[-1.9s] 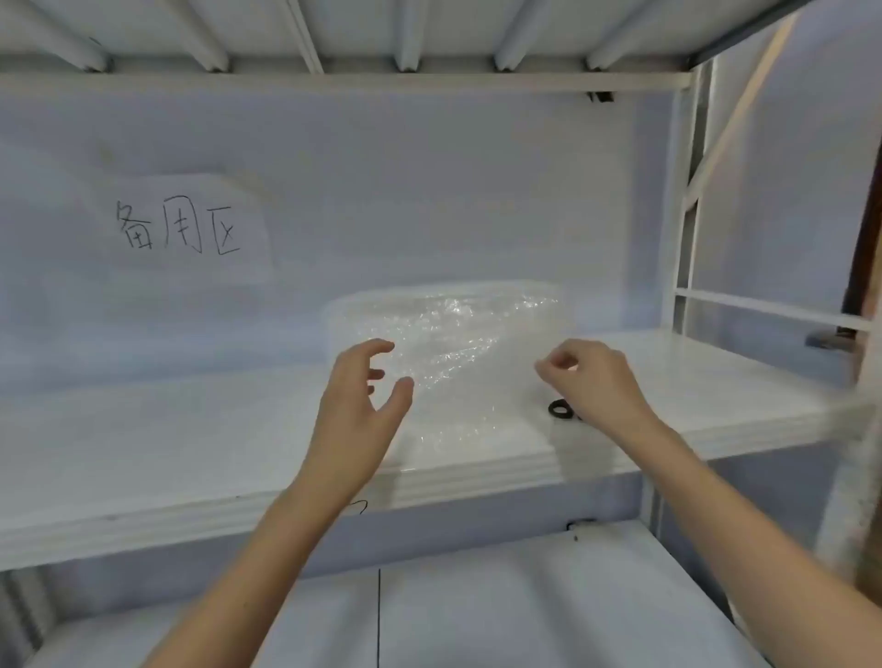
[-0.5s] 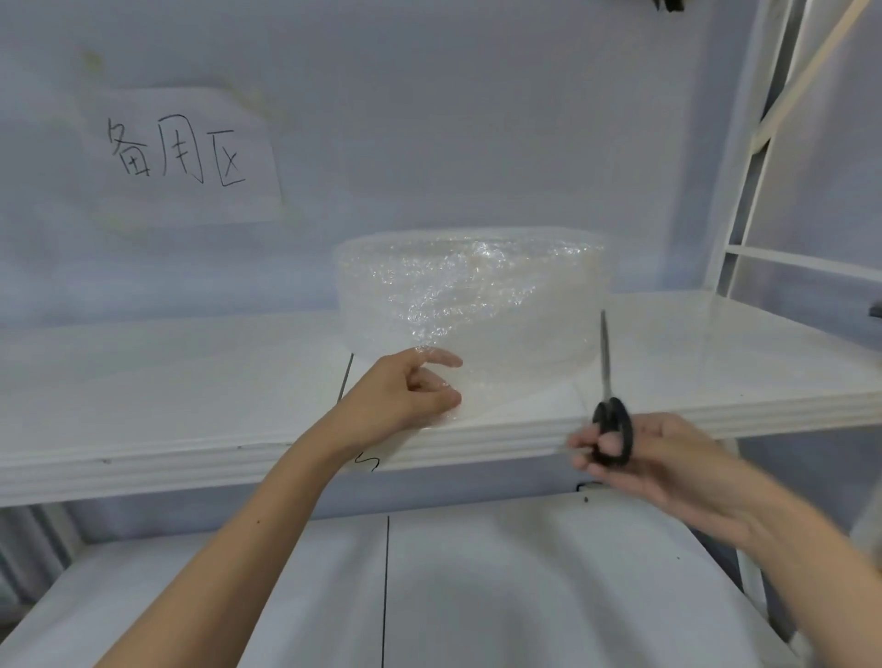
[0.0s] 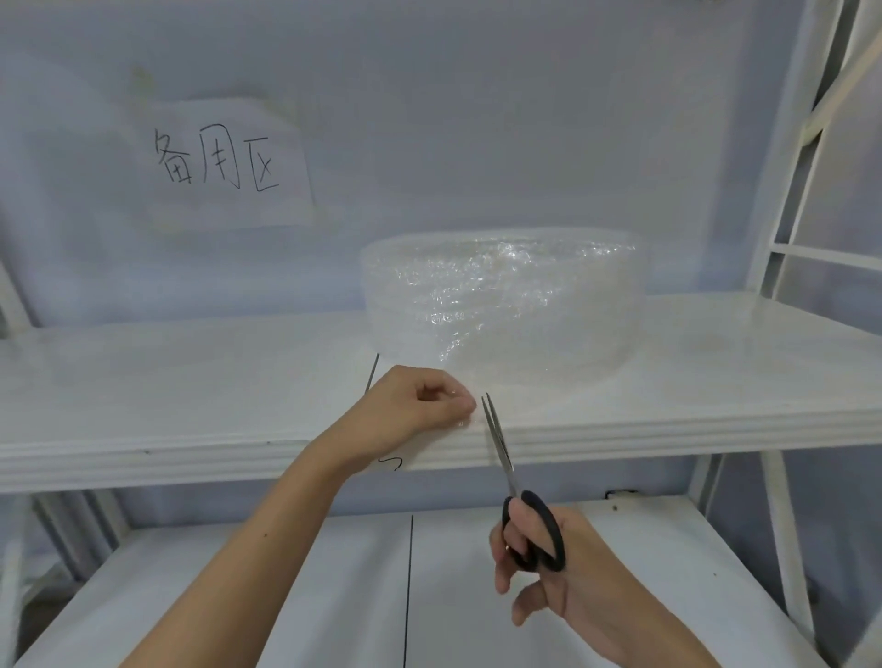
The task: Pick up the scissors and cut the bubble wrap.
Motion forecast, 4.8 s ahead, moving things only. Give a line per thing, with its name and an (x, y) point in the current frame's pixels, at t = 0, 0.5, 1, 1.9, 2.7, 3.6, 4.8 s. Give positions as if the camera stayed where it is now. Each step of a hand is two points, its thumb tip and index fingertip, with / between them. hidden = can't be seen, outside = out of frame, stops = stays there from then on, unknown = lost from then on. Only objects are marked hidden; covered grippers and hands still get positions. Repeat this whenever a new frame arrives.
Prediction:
black-handled scissors: (518, 501) (504, 484) (493, 455) (492, 448) (489, 430) (482, 429) (486, 436)
left hand: (471, 404)/(472, 410) (464, 398)/(460, 403) (467, 400)/(464, 404) (463, 408)/(462, 414) (467, 417)/(462, 428) (452, 361)/(453, 386) (450, 359)/(452, 391)
right hand: (498, 504)/(520, 560) (492, 481)/(498, 542) (484, 452)/(493, 509) (483, 446)/(498, 498) (475, 423)/(495, 477) (470, 423)/(485, 477) (474, 439)/(486, 489)

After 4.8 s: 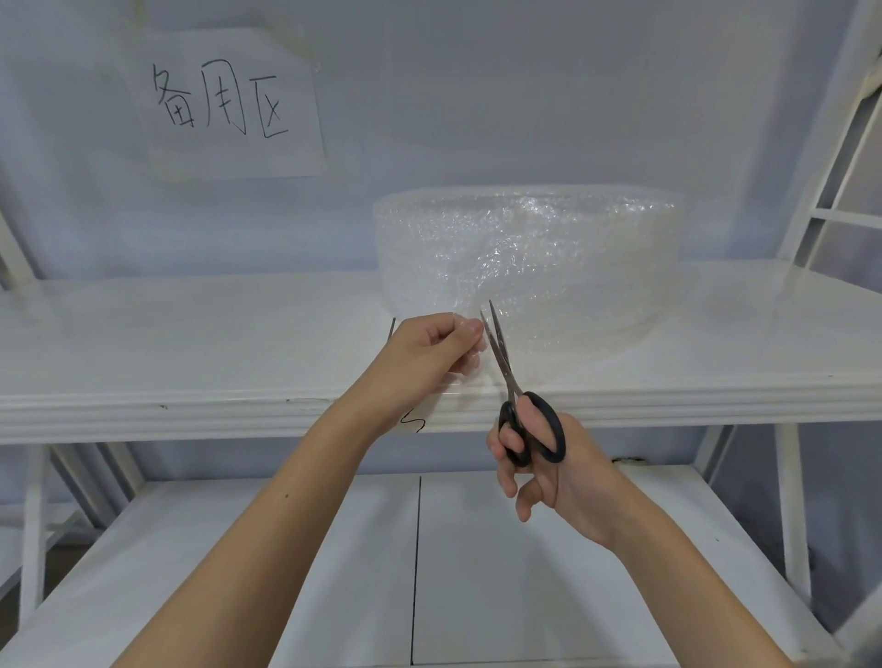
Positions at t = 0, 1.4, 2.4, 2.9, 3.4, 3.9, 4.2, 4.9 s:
black-handled scissors: (518, 399) (510, 377) (507, 354) (507, 359) (504, 372) (501, 375) (499, 371) (495, 380)
left hand: (479, 318)/(482, 352) (484, 332)/(481, 358) (486, 349)/(479, 369) (453, 290)/(484, 345) (463, 296)/(470, 329) (467, 303)/(472, 328) (467, 307)/(471, 328) (455, 301)/(463, 321)
right hand: (507, 401)/(518, 453) (491, 372)/(518, 429) (491, 345)/(513, 409) (497, 360)/(509, 415) (490, 369)/(507, 421) (487, 373)/(504, 428) (490, 367)/(501, 427) (478, 372)/(500, 439)

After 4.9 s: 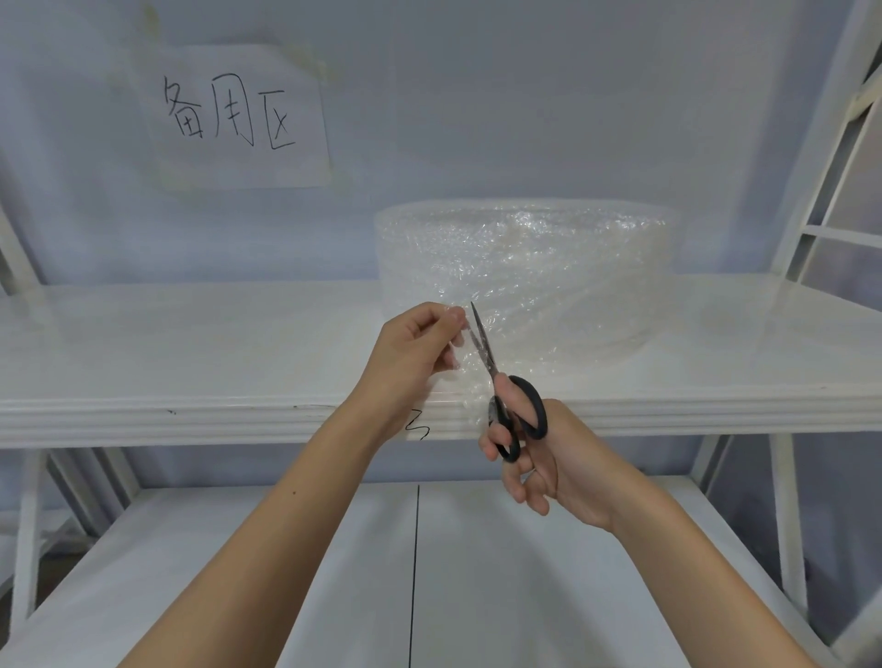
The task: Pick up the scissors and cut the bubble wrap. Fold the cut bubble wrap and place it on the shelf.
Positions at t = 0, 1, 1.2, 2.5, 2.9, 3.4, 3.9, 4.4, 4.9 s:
black-handled scissors: (500, 388) (498, 367) (498, 367) (490, 331) (495, 317) (538, 295) (696, 300) (655, 356) (664, 354)
small strip of bubble wrap: hidden (473, 368) (474, 372) (479, 380) (483, 387) (458, 371) (463, 370) (470, 367) (414, 371)
left hand: (460, 311)/(468, 331) (471, 320)/(472, 347) (471, 322)/(473, 345) (472, 332)/(477, 352) (473, 337)/(478, 359) (457, 317)/(468, 341) (452, 317)/(467, 334) (458, 319)/(476, 325) (403, 304)/(420, 300)
right hand: (483, 380)/(504, 446) (482, 362)/(499, 415) (480, 368)/(496, 417) (475, 324)/(468, 375) (480, 308)/(493, 368) (523, 296)/(496, 346) (667, 297)/(669, 350) (670, 321)/(684, 355) (403, 343)/(403, 349)

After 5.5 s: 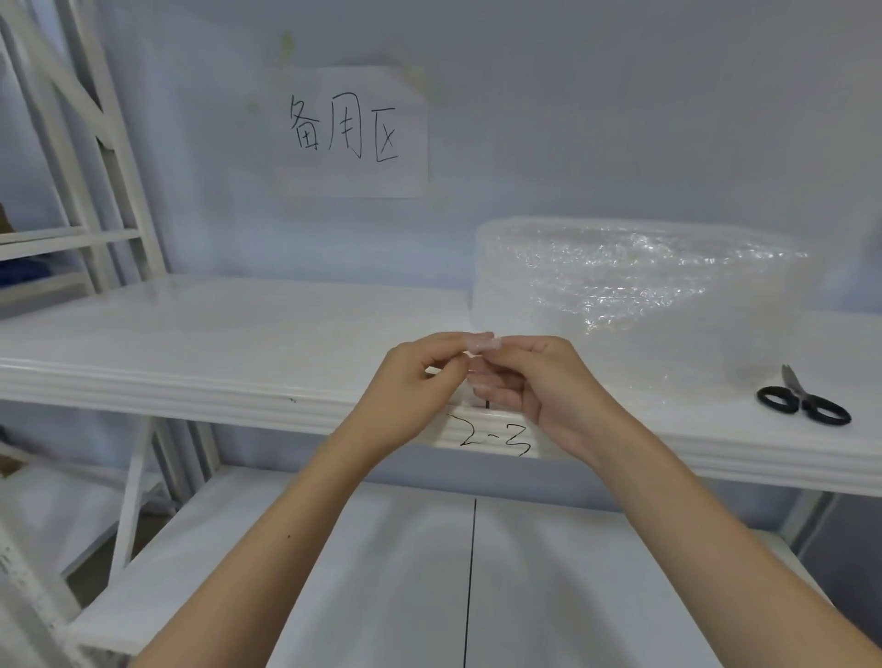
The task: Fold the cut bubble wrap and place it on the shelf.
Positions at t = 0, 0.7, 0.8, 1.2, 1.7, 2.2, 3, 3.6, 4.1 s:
small strip of bubble wrap: (475, 365) (488, 370) (492, 367) (491, 361) (501, 356) (502, 358) (508, 346) (480, 359) (486, 367)
left hand: (461, 355)/(499, 338) (485, 341)/(484, 331) (487, 336)/(488, 325) (488, 322)/(490, 319) (500, 324)/(511, 337) (500, 316)/(508, 325) (497, 345)/(501, 351) (479, 319)/(486, 331) (485, 331)/(492, 340)
right hand: (483, 354)/(468, 356) (493, 341)/(474, 362) (489, 344)/(478, 362) (493, 360)/(488, 371) (500, 342)/(499, 351) (505, 336)/(499, 352) (514, 319)/(509, 332) (485, 336)/(479, 348) (498, 327)/(491, 337)

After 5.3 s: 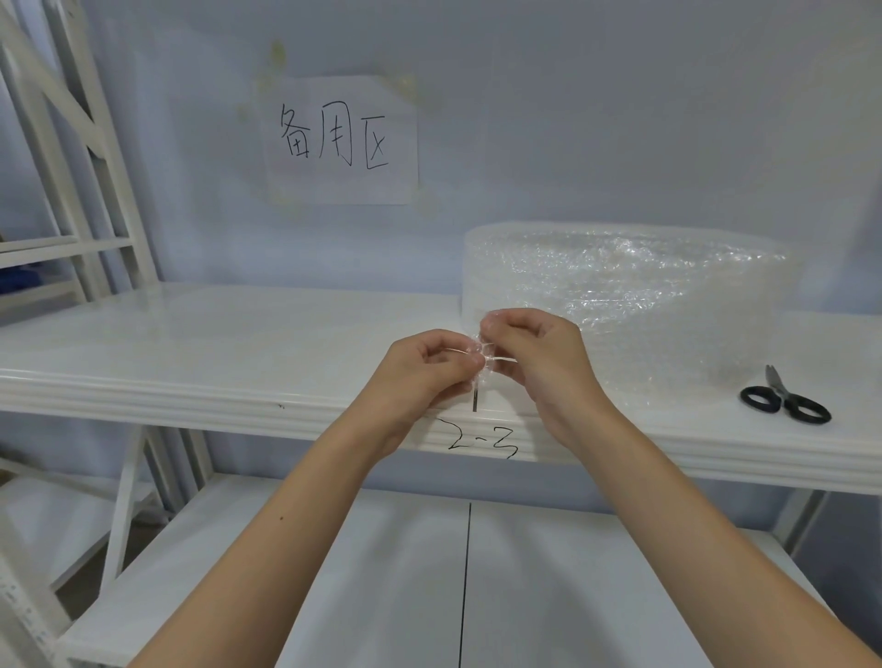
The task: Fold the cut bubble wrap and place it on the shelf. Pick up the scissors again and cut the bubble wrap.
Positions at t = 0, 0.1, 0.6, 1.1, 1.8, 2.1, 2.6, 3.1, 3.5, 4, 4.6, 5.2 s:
black-handled scissors: (783, 397) (783, 397) (783, 397) (783, 397) (783, 397) (783, 397) (783, 397) (778, 395) (775, 394) (809, 414) (856, 397) (673, 503)
small strip of bubble wrap: (482, 354) (482, 352) (486, 346) (481, 347) (342, 342) (324, 347) (324, 344) hidden hidden hidden hidden hidden
left hand: (481, 362)/(481, 354) (478, 365)/(479, 350) (480, 350)/(484, 355) (472, 356)/(477, 362) (341, 337)/(337, 341) (316, 343)/(313, 350) (312, 325)/(310, 333) (521, 361)/(517, 351) (596, 373)/(587, 390) (590, 386)/(588, 395) (585, 398)/(585, 404) (593, 380)/(595, 388)
right hand: (483, 324)/(482, 324) (485, 322)/(484, 322) (490, 317)/(492, 316) (487, 320)/(487, 320) (462, 346)/(457, 334) (467, 346)/(454, 349) (482, 347)/(468, 353) (726, 341)/(713, 381) (766, 390)/(806, 415) (785, 417)/(838, 415) (837, 433)/(844, 454) (637, 494)/(651, 553)

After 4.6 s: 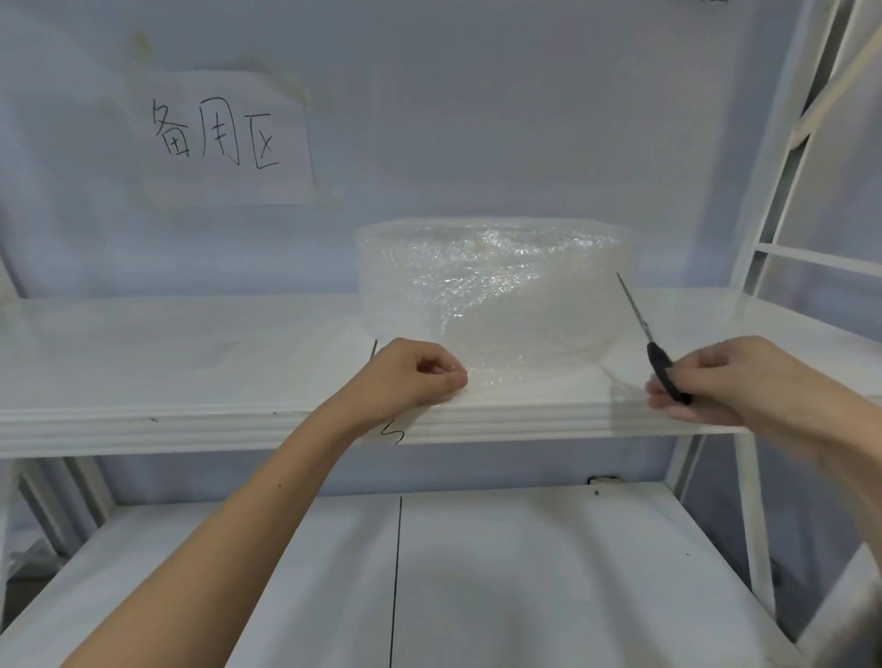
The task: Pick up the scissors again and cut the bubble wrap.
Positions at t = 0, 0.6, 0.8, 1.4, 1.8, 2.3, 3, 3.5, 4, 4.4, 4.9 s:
black-handled scissors: (657, 353) (517, 460) (507, 484) (491, 434) (494, 426) (492, 430) (489, 415) (486, 414) (487, 421) (481, 425) (478, 422)
left hand: (460, 378)/(462, 383) (466, 361)/(470, 369) (462, 360)/(463, 369) (461, 372)/(460, 373) (462, 369)/(458, 370) (462, 369)/(457, 370) (461, 370)/(454, 373) (461, 371)/(455, 375) (458, 351)/(457, 376) (449, 349)/(452, 368) (454, 348)/(446, 372)
right hand: (651, 384)/(658, 402) (494, 457)/(506, 507) (487, 480)/(500, 537) (473, 432)/(483, 485) (480, 425)/(493, 476) (473, 431)/(493, 475) (470, 413)/(488, 459) (463, 412)/(487, 456) (465, 418)/(487, 465) (460, 423)/(482, 472) (457, 418)/(477, 469)

